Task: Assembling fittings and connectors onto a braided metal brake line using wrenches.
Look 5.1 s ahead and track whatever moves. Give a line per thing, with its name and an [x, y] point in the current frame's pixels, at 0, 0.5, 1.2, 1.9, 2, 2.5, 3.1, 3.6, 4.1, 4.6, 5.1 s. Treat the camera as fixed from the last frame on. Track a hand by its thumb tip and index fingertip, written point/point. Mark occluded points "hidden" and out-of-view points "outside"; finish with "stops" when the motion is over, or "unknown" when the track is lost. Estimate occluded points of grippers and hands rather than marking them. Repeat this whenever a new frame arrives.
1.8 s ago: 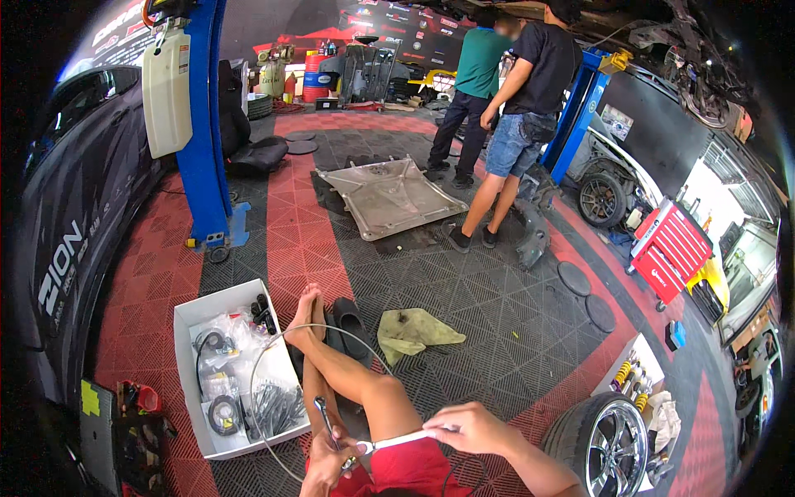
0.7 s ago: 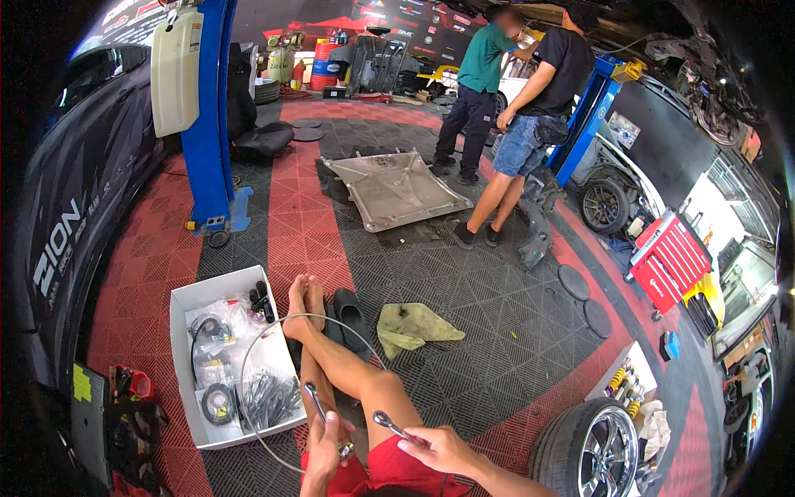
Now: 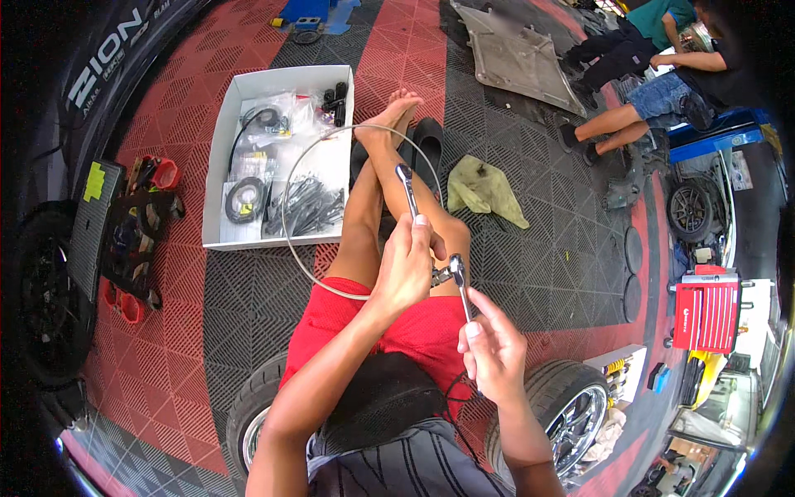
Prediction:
braided metal brake line: [298, 162] [282, 175] [278, 180] [281, 180] [283, 180] [284, 180] [284, 180] [279, 190] stops
smaller ratcheting combination wrench: [411, 201] [424, 211] [416, 216] [420, 230] [424, 238] [425, 238] [429, 242] [433, 239] [426, 247] stops
larger ratcheting combination wrench: [466, 303] [486, 299] [469, 310] [458, 323] [462, 325] [457, 331] [455, 340] [458, 346] [444, 348] [439, 352] [433, 355]
left hand: [420, 214]/[428, 236] [427, 223]/[434, 245] [417, 218]/[433, 242] [412, 227]/[432, 246] [415, 228]/[434, 248] [419, 236]/[436, 261] [425, 241]/[440, 267] [433, 237]/[445, 262] [420, 241]/[435, 264] stops
right hand: [472, 329]/[471, 295] [491, 315]/[480, 288] [475, 321]/[463, 296] [464, 336]/[459, 308] [465, 336]/[460, 309] [458, 339]/[455, 317] [456, 346]/[453, 323] [464, 341]/[446, 356] [451, 348]/[437, 371] [444, 352]/[428, 374] [438, 356]/[418, 378]

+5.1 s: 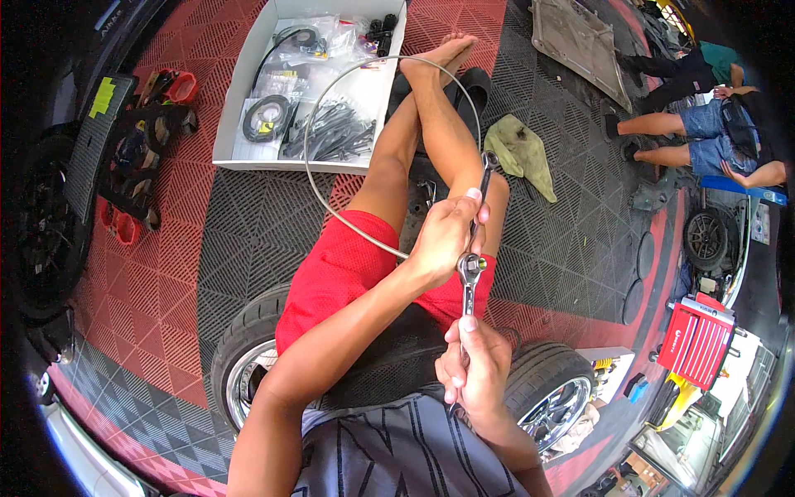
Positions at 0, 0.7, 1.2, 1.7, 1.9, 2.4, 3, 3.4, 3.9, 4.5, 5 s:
braided metal brake line: [317, 102] [319, 101] [325, 107] [322, 104] [324, 105] [340, 91] [421, 40] [451, 34] [457, 40] [413, 49] [402, 53]
smaller ratcheting combination wrench: [481, 199] [480, 194] [485, 202] [468, 206] [463, 212] [472, 216] [443, 188] [438, 160] [454, 183] [455, 244] [445, 268]
larger ratcheting combination wrench: [467, 318] [532, 312] [546, 277] [513, 259] [521, 253] [535, 252] [507, 238] [538, 214] [539, 225] [557, 222] [545, 227]
left hand: [474, 191]/[483, 221] [482, 201]/[483, 227] [486, 199]/[490, 226] [483, 211]/[478, 227] [482, 234]/[477, 230] [492, 245]/[482, 217] [454, 203]/[456, 199] [430, 199]/[427, 161] [405, 237]/[419, 209] [473, 247]/[458, 245] [498, 254]/[505, 237]
right hand: [474, 320]/[446, 341] [527, 315]/[509, 330] [505, 290]/[509, 278] [493, 272]/[490, 260] [504, 267]/[497, 256] [516, 268]/[509, 257] [496, 258]/[487, 242] [527, 226]/[515, 217] [529, 234]/[517, 226] [547, 232]/[534, 226] [538, 244]/[527, 230]

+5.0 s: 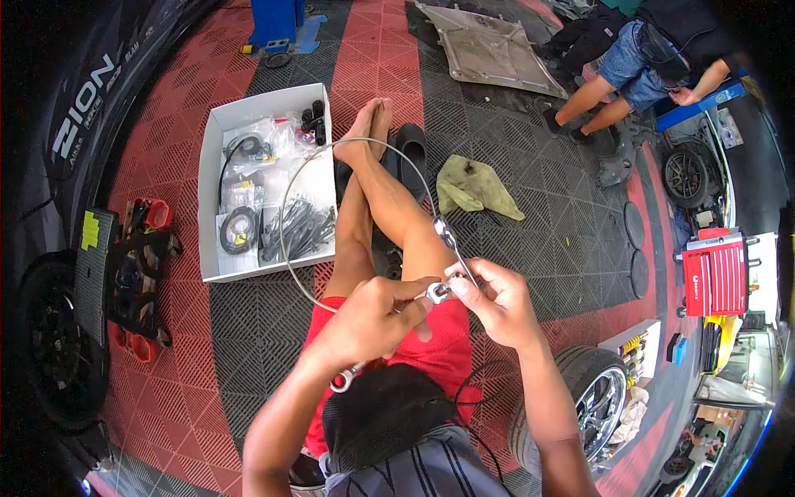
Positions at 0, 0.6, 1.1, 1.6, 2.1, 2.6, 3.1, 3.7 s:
braided metal brake line: [297, 171] [321, 142] [324, 137] [314, 145] [337, 135] [368, 128] [316, 170] [283, 230]
smaller ratcheting combination wrench: [388, 329] [356, 311] [337, 315] hidden hidden hidden [400, 401] [381, 416]
larger ratcheting combination wrench: [465, 266] [436, 291] [411, 304] hidden hidden hidden [453, 336] [445, 368]
left hand: [426, 305]/[434, 286] [421, 317]/[398, 328] [394, 328]/[395, 318] [366, 366]/[375, 364] [352, 391]/[355, 392] [447, 330]/[458, 343] [424, 368]/[441, 359] [421, 387]/[431, 380]
right hand: [460, 283]/[452, 273] [444, 313]/[439, 305] [416, 323]/[410, 311] [396, 351]/[396, 338] [418, 272]/[424, 231] [440, 145]/[439, 133] [448, 360]/[450, 353] [444, 383]/[441, 372]

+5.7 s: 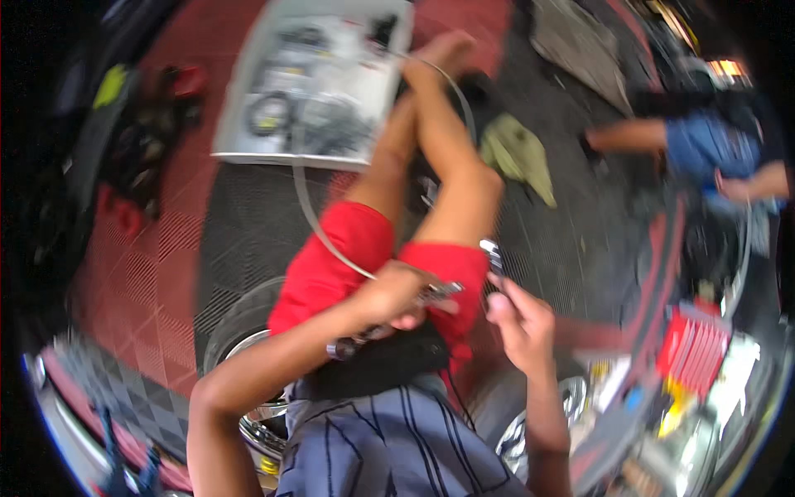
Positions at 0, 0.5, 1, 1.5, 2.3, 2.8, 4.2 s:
braided metal brake line: [302, 112] [353, 118] [346, 125] [348, 126] [355, 123] stops
smaller ratcheting combination wrench: [379, 327] [402, 329] [399, 328] [388, 336] [391, 343] [394, 345] [398, 351]
larger ratcheting combination wrench: [501, 288] [489, 330] [478, 328] [470, 343] [468, 346] [467, 347] [479, 347]
left hand: [429, 282]/[444, 294] [455, 285]/[453, 315] [457, 276]/[459, 307] [454, 282]/[454, 314] [453, 281]/[452, 317] [451, 282]/[450, 317] [456, 288]/[455, 319]
right hand: [499, 299]/[499, 277] [485, 342]/[490, 314] [474, 340]/[477, 309] [467, 349]/[466, 320] [468, 343]/[463, 332] [467, 338]/[459, 326] [485, 339]/[467, 326]

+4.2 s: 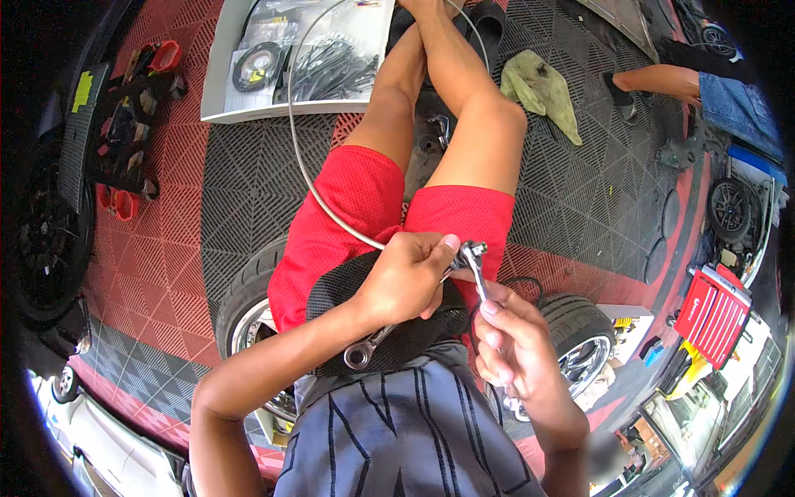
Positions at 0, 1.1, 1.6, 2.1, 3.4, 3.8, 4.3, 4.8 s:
braided metal brake line: [292, 65] [285, 73] [295, 64] [285, 68] [282, 27] [267, 19] outside outside
smaller ratcheting combination wrench: [391, 323] [384, 309] [383, 307] [417, 264] [358, 211] [343, 208] [318, 201] hidden
larger ratcheting combination wrench: [489, 311] [518, 304] [497, 323] [459, 321] [466, 233] [448, 209] [370, 189] hidden
left hand: [454, 236]/[458, 274] [464, 253]/[458, 254] [442, 271]/[451, 262] [432, 264]/[425, 259] [392, 218]/[400, 198] [381, 210]/[384, 193] [359, 196]/[372, 173] [381, 159]/[387, 139]
right hand: [496, 301]/[472, 284] [501, 262]/[485, 261] [485, 284]/[495, 321] [450, 310]/[450, 289] [446, 246]/[442, 227] [426, 227]/[433, 211] [384, 205]/[371, 163] [404, 167]/[406, 135]

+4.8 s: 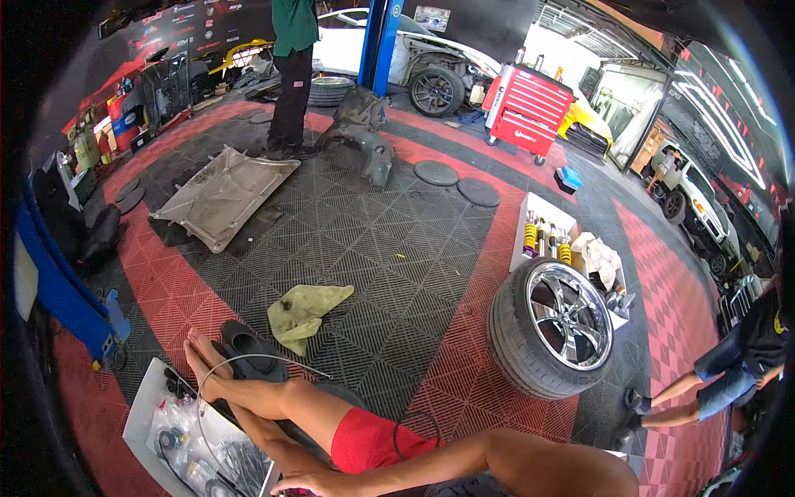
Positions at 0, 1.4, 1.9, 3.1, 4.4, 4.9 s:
braided metal brake line: [200, 391] [205, 391] [225, 383] hidden [172, 481] [169, 476]
smaller ratcheting combination wrench: hidden hidden hidden hidden [252, 475] outside
larger ratcheting combination wrench: hidden [306, 489] hidden hidden [252, 432] [246, 427]
left hand: outside outside outside/[313, 492] [345, 445]/[337, 437] [244, 456]/[243, 448] [245, 460]/[245, 462]
right hand: outside outside outside/[299, 488] [355, 442]/[346, 433] [225, 428]/[222, 429] [226, 436]/[216, 421]

